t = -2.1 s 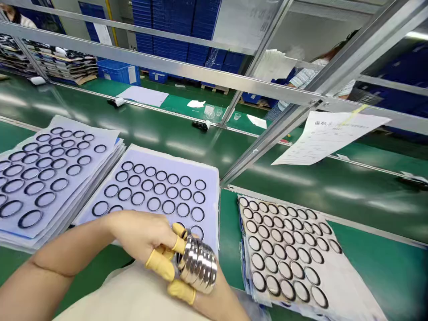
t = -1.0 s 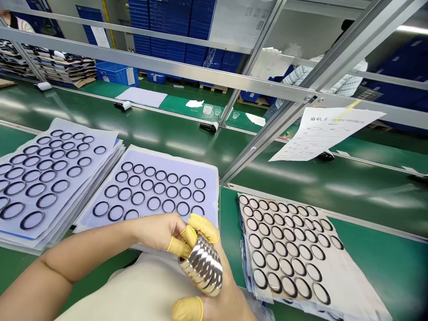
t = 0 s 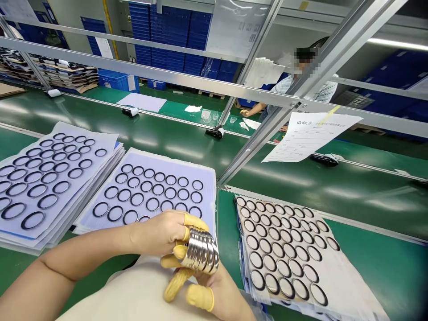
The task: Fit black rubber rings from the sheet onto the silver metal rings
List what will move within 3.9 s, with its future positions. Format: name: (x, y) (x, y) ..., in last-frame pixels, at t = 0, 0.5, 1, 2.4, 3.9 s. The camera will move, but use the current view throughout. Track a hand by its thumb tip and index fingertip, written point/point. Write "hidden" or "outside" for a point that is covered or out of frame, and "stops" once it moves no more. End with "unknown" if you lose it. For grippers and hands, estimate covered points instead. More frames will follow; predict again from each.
stack of silver metal rings: (200, 251) (194, 261) (209, 261) (192, 238) (149, 165)
left hand: (197, 247)/(200, 254) (170, 270)/(185, 267) (196, 247)/(197, 275) (188, 239)/(182, 241) (132, 172)/(135, 170)
right hand: (188, 303)/(172, 257) (178, 300)/(169, 255) outside/(195, 223) (187, 267)/(179, 235) (146, 164)/(148, 168)

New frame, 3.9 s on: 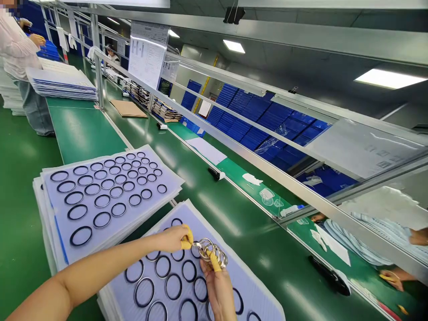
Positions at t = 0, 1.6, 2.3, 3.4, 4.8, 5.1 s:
stack of silver metal rings: (213, 253) (225, 252) hidden hidden hidden hidden
silver metal ring: hidden hidden hidden (177, 223) outside outside
left hand: (187, 245)/(191, 244) (203, 237)/(204, 232) (220, 258)/(222, 251) (177, 228)/(177, 227) (216, 304)/(204, 317) outside
right hand: (212, 254)/(206, 252) (219, 250)/(218, 253) unknown

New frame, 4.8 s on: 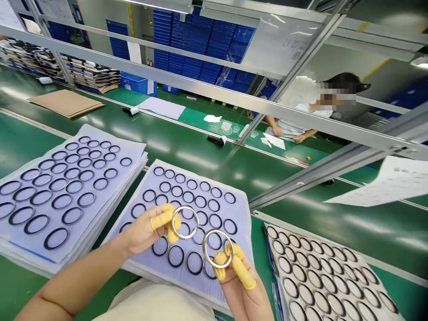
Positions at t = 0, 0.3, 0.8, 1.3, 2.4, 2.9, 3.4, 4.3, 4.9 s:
stack of silver metal rings: (218, 249) (211, 247) (193, 243) (205, 219) (208, 225) (207, 233) (206, 234) (209, 198) (211, 204)
silver metal ring: (185, 222) (185, 237) (181, 236) hidden hidden hidden hidden hidden hidden
silver metal ring: hidden hidden hidden hidden (180, 215) (182, 222) (179, 224) hidden hidden
left hand: (175, 211)/(173, 224) (174, 222)/(174, 239) (170, 219)/(169, 234) (175, 205)/(176, 207) (169, 208)/(170, 220) (169, 215)/(171, 226) (165, 217)/(169, 231) (180, 194)/(180, 192) (177, 186)/(177, 194)
right hand: (233, 255)/(225, 250) (226, 251)/(219, 250) (206, 243)/(198, 242) (205, 223)/(201, 224) (219, 229)/(214, 233) (218, 239)/(215, 242) (217, 239)/(216, 243) (206, 200)/(205, 198) (217, 207)/(211, 213)

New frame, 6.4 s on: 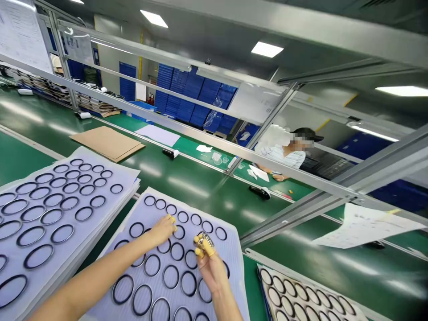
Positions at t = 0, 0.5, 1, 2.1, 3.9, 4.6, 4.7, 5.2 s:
stack of silver metal rings: (206, 244) (215, 275) (218, 309) outside outside outside outside outside
silver metal ring: hidden (196, 246) (205, 309) hidden hidden hidden hidden hidden
left hand: (176, 232)/(177, 234) (190, 239)/(185, 246) (196, 295)/(188, 298) outside outside outside outside outside
right hand: (203, 240)/(201, 237) (224, 284)/(218, 285) outside/(205, 315) outside unknown

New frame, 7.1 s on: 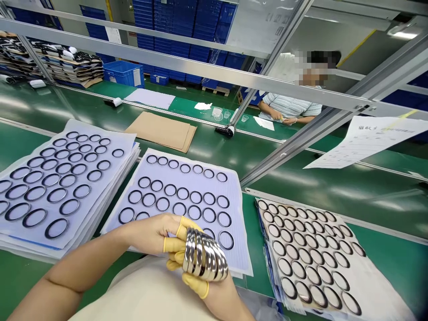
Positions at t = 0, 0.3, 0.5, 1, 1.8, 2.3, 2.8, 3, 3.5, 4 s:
stack of silver metal rings: (205, 256) (205, 246) (207, 244) (213, 247) (207, 262) (206, 254) (204, 244) (202, 241) (203, 247) (198, 241)
left hand: (192, 247)/(194, 264) (180, 245)/(189, 251) (185, 262)/(184, 274) (180, 248)/(206, 265) (204, 265)/(198, 265) (204, 245)/(204, 257) (206, 244)/(190, 247) (202, 238)/(195, 247) (200, 242)/(208, 245) (201, 240)/(193, 243)
right hand: (183, 279)/(174, 260) (184, 254)/(177, 248) (181, 276)/(173, 236) (198, 298)/(178, 232) (184, 304)/(184, 234) (194, 280)/(188, 230) (191, 267)/(179, 256) (190, 260)/(181, 257) (191, 285)/(174, 261) (204, 274)/(190, 297)

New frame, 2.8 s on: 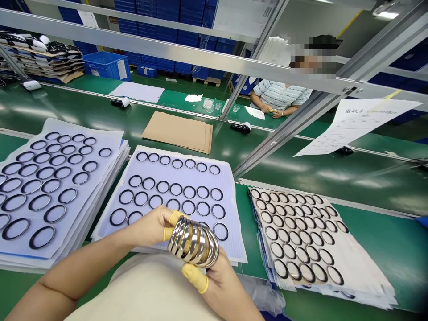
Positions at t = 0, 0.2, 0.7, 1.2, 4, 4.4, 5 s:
stack of silver metal rings: (194, 243) (192, 239) (193, 246) (187, 240) hidden (341, 259) (292, 264)
silver metal ring: hidden hidden hidden hidden (360, 243) (345, 241) hidden
left hand: (196, 242)/(180, 247) (191, 237)/(185, 246) (190, 240)/(199, 243) (190, 239)/(183, 242) unknown
right hand: (180, 269)/(168, 258) (180, 260)/(170, 258) (180, 289)/(163, 263) (191, 276)/(180, 299) (361, 247)/(366, 247) (351, 250)/(324, 243) (309, 298)/(275, 293)

